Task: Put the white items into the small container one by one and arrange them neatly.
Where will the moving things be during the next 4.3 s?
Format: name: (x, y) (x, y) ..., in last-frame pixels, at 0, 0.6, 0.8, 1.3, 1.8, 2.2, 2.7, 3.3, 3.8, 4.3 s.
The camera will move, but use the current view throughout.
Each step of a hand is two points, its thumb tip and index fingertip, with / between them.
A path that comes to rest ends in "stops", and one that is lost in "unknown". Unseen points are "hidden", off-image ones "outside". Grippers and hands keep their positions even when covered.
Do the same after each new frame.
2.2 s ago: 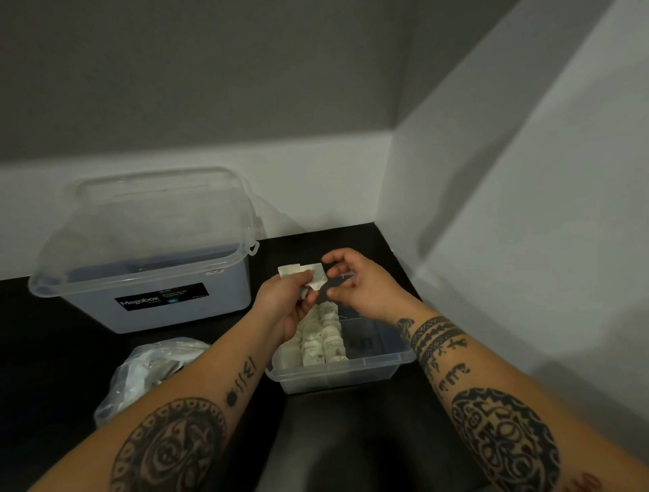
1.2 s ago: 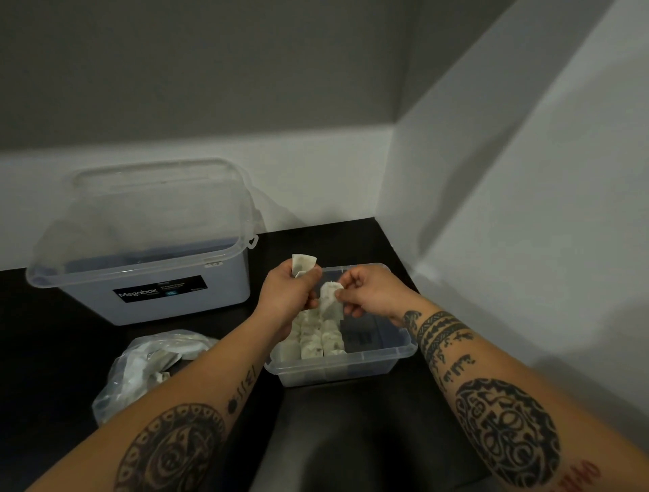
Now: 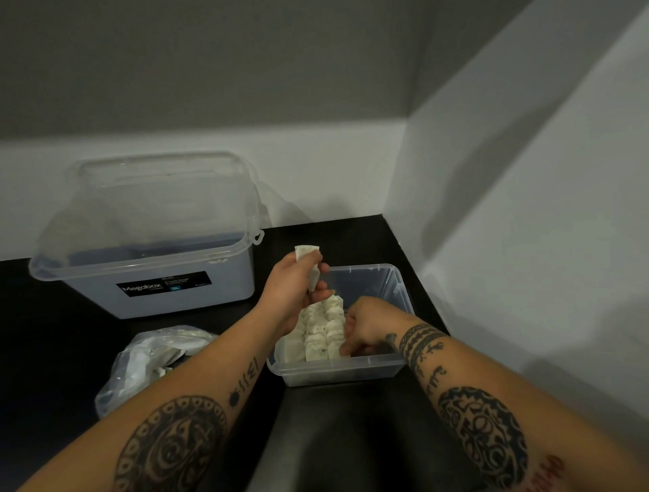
white tea bag: (309, 259) (319, 275) (311, 284) (320, 273) (325, 278) (333, 272) (353, 298) stops
white tea bag: hidden hidden (309, 259) (297, 276) (300, 271) (308, 265) (310, 262) (308, 261) (315, 262) (343, 274)
left hand: (315, 252)/(318, 254) (315, 261)/(330, 263) (311, 263)/(327, 268) (307, 264)/(313, 261) (325, 269)/(324, 268) (331, 262)/(334, 261) (327, 257)/(331, 255) (324, 255)/(327, 255) (319, 267)/(320, 253) (338, 261)/(334, 255)
right hand: (342, 352)/(346, 339) (326, 272)/(331, 257) (315, 273)/(319, 263) (337, 264)/(337, 268) (338, 276)/(343, 272) (345, 265)/(345, 258) (364, 296)/(364, 287) (362, 302)/(362, 303) (366, 287)/(367, 282) (353, 261)/(344, 269)

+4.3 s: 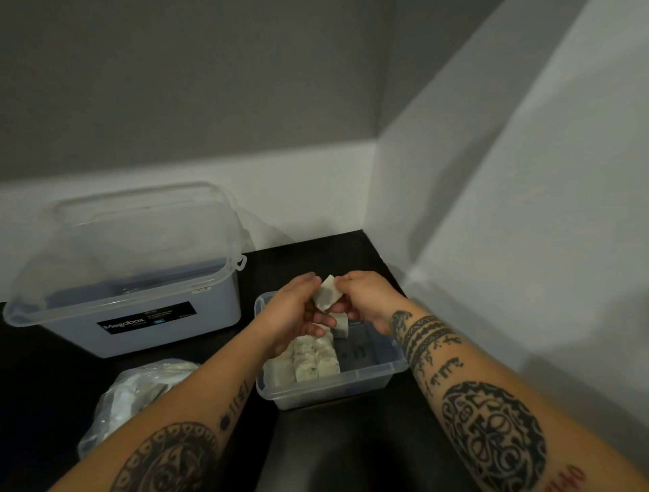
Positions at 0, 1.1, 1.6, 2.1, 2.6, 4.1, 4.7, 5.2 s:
white tea bag: (327, 293) (333, 294) (338, 323) stops
clear plastic bag: (134, 396) (134, 396) (134, 396) (134, 396) (134, 396) (158, 428) (130, 438) (117, 443)
bunch of white tea bags: hidden hidden hidden hidden hidden (149, 424) (125, 381) (96, 420)
left hand: (320, 281)/(317, 275) (321, 283)/(325, 279) (297, 296)/(303, 276) (299, 296)/(304, 277) (289, 294)/(297, 276) (112, 422)/(113, 401) (103, 377)/(109, 373) (114, 394)/(137, 376)
right hand: (335, 280)/(327, 288) (329, 288)/(330, 287) (350, 316)/(351, 315) (345, 319)/(347, 313) (349, 310)/(348, 310) (139, 419)/(165, 399) (121, 378)/(130, 367) (104, 411)/(129, 371)

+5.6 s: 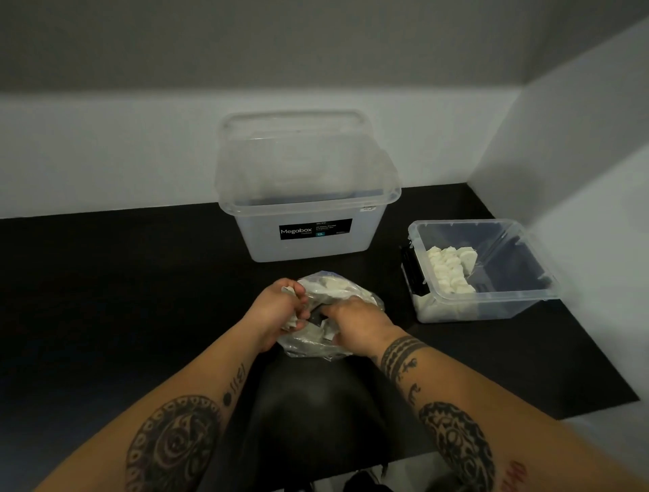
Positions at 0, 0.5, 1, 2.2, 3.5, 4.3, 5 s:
bunch of white tea bags: (292, 307) (294, 302) (283, 300) (395, 245) (448, 199) (439, 222) (449, 195)
white tea bag: hidden hidden hidden (437, 237) (502, 228) (473, 267) (471, 260)
left hand: (297, 309)/(305, 294) (292, 309)/(307, 297) (287, 315)/(300, 295) (409, 237)/(418, 222) (457, 199)/(464, 193) (442, 220)/(438, 215) (464, 198)/(462, 198)
right hand: (333, 333)/(321, 314) (330, 314)/(333, 308) (306, 331)/(308, 313) (431, 227)/(424, 229) (491, 222)/(489, 223) (479, 263)/(475, 260) (478, 256)/(479, 249)

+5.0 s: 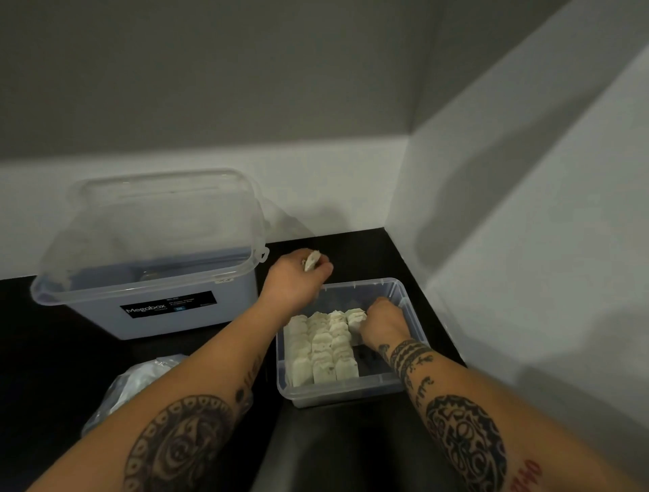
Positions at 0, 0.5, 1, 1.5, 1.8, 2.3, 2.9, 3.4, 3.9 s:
bunch of white tea bags: (311, 261) (333, 280) (327, 275) (310, 274) (313, 280) (314, 281) (311, 281) (324, 286) (335, 292)
white tea bag: hidden (348, 292) (361, 289) (360, 324) (359, 334) (357, 331) (360, 332) (369, 343) (369, 343)
white tea bag: hidden hidden hidden hidden hidden hidden hidden (344, 288) (361, 297)
left hand: (327, 264)/(327, 263) (345, 284)/(343, 278) (348, 288)/(340, 269) (319, 278)/(314, 261) (321, 283)/(318, 268) (321, 283)/(319, 268) (325, 286)/(320, 273) (345, 292)/(339, 276) (359, 298)/(355, 292)
right hand: (369, 319)/(373, 309) (369, 264)/(362, 260) (361, 286)/(360, 284) (374, 320)/(369, 317) (371, 330)/(372, 329) (370, 325)/(376, 312) (371, 329)/(373, 321) (369, 281)/(363, 282) (366, 287)/(367, 286)

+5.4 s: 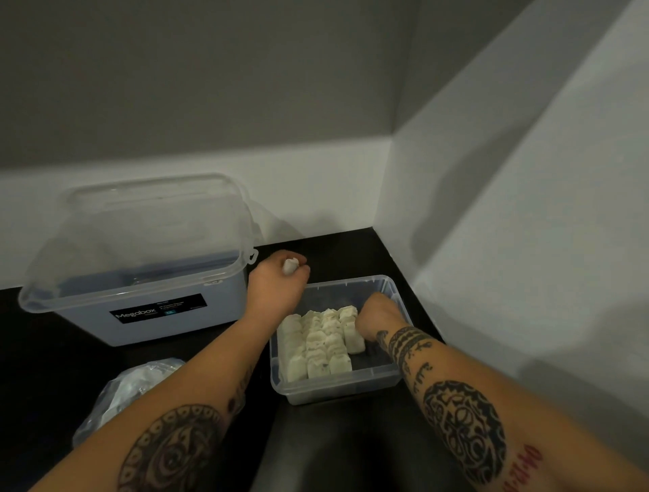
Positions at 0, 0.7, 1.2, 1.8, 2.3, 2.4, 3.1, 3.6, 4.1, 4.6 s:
bunch of white tea bags: (291, 266) (321, 284) (314, 285) (299, 288) (301, 290) (302, 289) (319, 288) (323, 289) (309, 289) (307, 291)
white tea bag: hidden (347, 286) (346, 286) (355, 335) (352, 341) (352, 340) (359, 349) (359, 349) (359, 349) hidden
white tea bag: hidden hidden hidden hidden hidden hidden (334, 293) (353, 287) (355, 309) (355, 346)
left hand: (303, 266)/(304, 260) (348, 290)/(340, 269) (336, 280)/(340, 276) (318, 277)/(320, 275) (319, 279)/(322, 281) (319, 279)/(322, 281) (332, 294)/(319, 268) (349, 285)/(346, 282) (331, 279)/(328, 269) (327, 282)/(327, 275)
right hand: (366, 315)/(368, 309) (345, 275)/(341, 275) (348, 276)/(346, 272) (362, 323)/(358, 317) (363, 333)/(363, 326) (363, 332)/(362, 326) (359, 282)/(352, 283) (350, 276)/(349, 274) (353, 296)/(351, 295) (364, 332)/(364, 326)

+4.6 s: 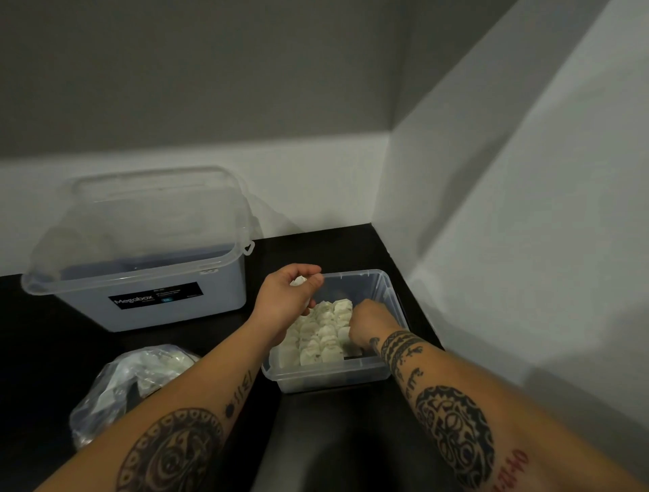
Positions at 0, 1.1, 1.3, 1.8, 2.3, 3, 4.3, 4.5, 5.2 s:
white tea bag: hidden (325, 282) (327, 279) (341, 290) (353, 347) (353, 347) hidden hidden hidden
white tea bag: hidden (306, 282) (306, 281) hidden hidden (307, 302) (349, 327) (354, 347) (356, 350)
left hand: (319, 273)/(319, 266) (328, 287)/(314, 258) (333, 285)/(322, 259) (334, 282)/(336, 274) (315, 276)/(315, 264) (317, 278)/(319, 264) (321, 269)/(326, 261) (314, 274)/(324, 267) (314, 274)/(322, 269)
right hand: (356, 325)/(357, 319) (339, 263)/(335, 269) (332, 271)/(334, 272) (346, 279)/(349, 278) (362, 335)/(362, 340) (360, 329)/(360, 327) (361, 318)/(353, 316) (363, 335)/(361, 335) (358, 328)/(357, 324)

